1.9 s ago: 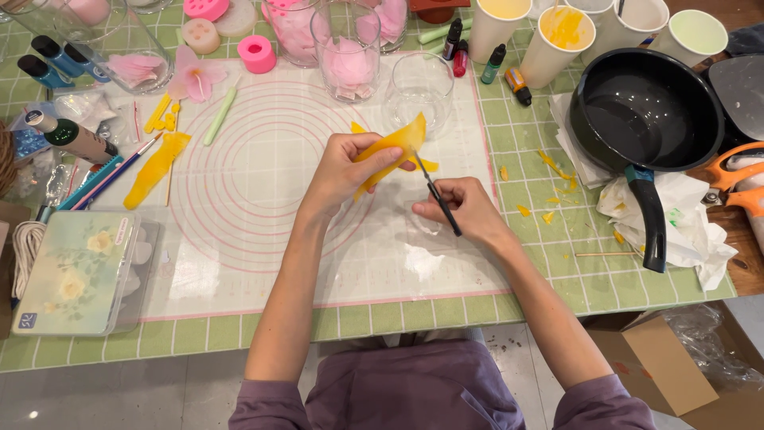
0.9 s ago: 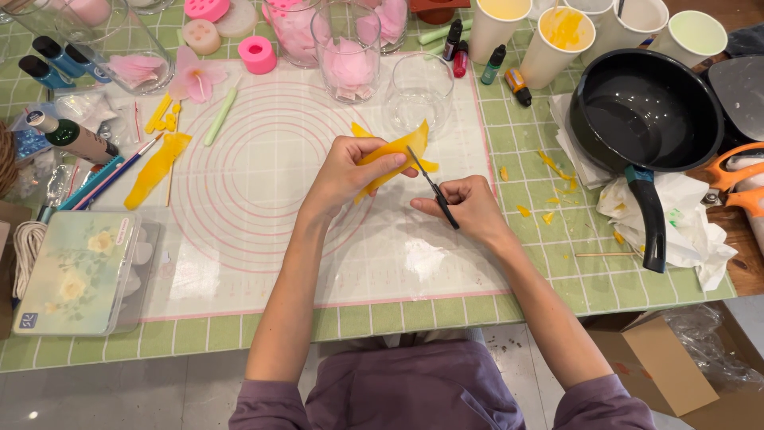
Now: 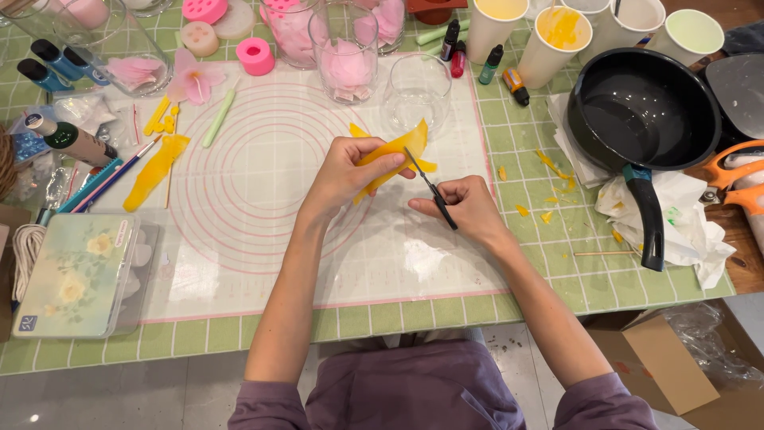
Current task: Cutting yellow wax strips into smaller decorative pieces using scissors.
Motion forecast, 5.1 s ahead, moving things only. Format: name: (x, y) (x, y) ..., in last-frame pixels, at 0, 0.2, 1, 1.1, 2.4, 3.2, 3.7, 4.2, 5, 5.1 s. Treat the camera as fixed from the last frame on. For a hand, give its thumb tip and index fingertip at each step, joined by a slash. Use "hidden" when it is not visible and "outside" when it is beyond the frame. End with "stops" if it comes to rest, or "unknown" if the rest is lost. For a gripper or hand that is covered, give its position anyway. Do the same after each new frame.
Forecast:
right hand: (414, 204)/(454, 218) (415, 203)/(454, 216) (413, 209)/(442, 220) (414, 207)/(447, 220) (413, 206)/(450, 218) (412, 211)/(436, 216) (412, 207)/(440, 219) (412, 209)/(437, 219) (412, 206)/(449, 220) (412, 206)/(452, 220)

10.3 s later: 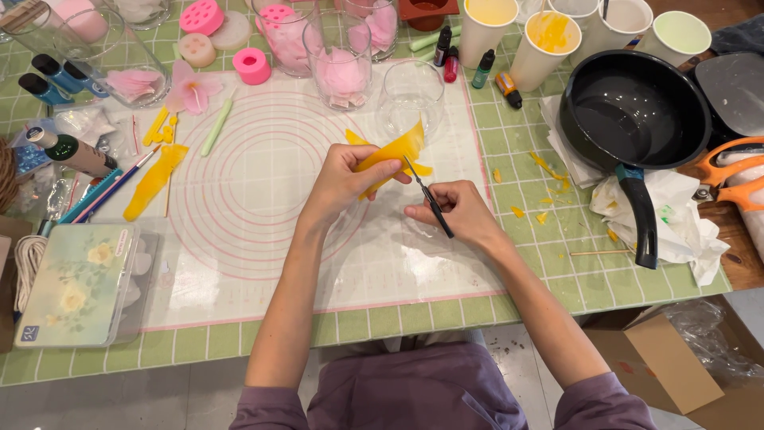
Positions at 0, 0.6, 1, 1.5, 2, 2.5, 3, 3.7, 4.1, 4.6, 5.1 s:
left hand: (397, 161)/(403, 166) (396, 161)/(403, 166) (384, 151)/(392, 160) (400, 160)/(405, 168) stops

